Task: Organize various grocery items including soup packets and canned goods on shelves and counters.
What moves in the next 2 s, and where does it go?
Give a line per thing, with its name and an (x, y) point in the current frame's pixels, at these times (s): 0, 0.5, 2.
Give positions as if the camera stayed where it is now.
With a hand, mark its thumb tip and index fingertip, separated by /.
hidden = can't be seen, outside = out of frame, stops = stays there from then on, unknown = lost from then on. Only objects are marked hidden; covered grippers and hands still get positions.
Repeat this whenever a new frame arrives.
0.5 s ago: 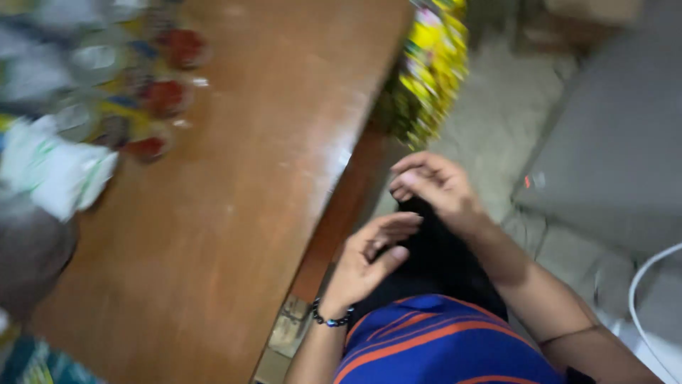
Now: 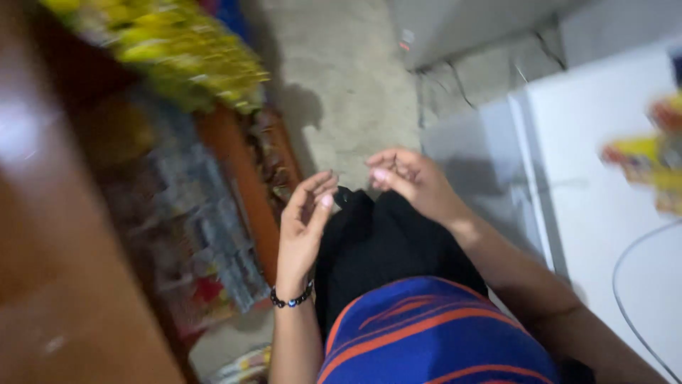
yellow Argentina meat can: (670, 196) (670, 196) (309, 204)
left hand: (332, 200)/(330, 176) (579, 230)/(582, 214) (344, 247)/(307, 213)
right hand: (379, 176)/(370, 168) (654, 239)/(663, 230) (362, 235)/(343, 196)

